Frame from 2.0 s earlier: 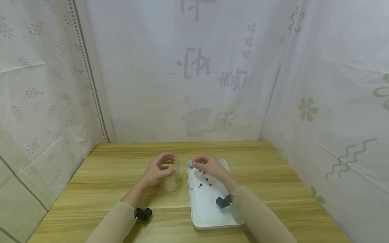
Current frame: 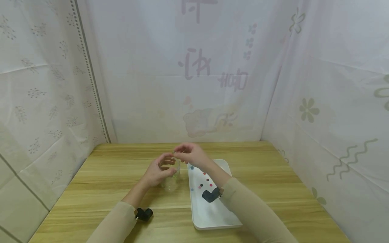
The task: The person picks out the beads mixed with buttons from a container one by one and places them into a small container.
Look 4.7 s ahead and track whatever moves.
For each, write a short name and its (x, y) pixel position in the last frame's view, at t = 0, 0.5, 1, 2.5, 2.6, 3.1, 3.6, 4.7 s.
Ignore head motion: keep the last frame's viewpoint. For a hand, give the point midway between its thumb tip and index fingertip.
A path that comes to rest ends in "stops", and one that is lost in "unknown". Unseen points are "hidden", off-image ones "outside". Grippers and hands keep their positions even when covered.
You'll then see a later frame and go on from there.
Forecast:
right hand: (180, 154) (177, 159) (176, 156) (198, 149) (199, 151) (202, 158) (200, 166) (199, 173)

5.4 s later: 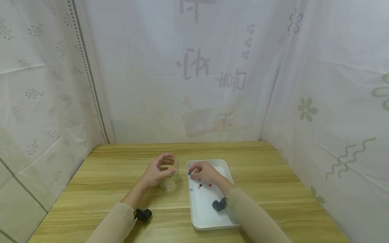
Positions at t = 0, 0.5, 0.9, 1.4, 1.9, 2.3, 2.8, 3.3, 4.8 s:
small blue bead: (189, 173) (189, 174) (190, 173) (190, 167) (191, 164) (191, 162) (190, 160) (184, 157) (169, 156)
right hand: (197, 176) (196, 176) (196, 176) (197, 170) (198, 166) (197, 164) (196, 162) (191, 159) (176, 158)

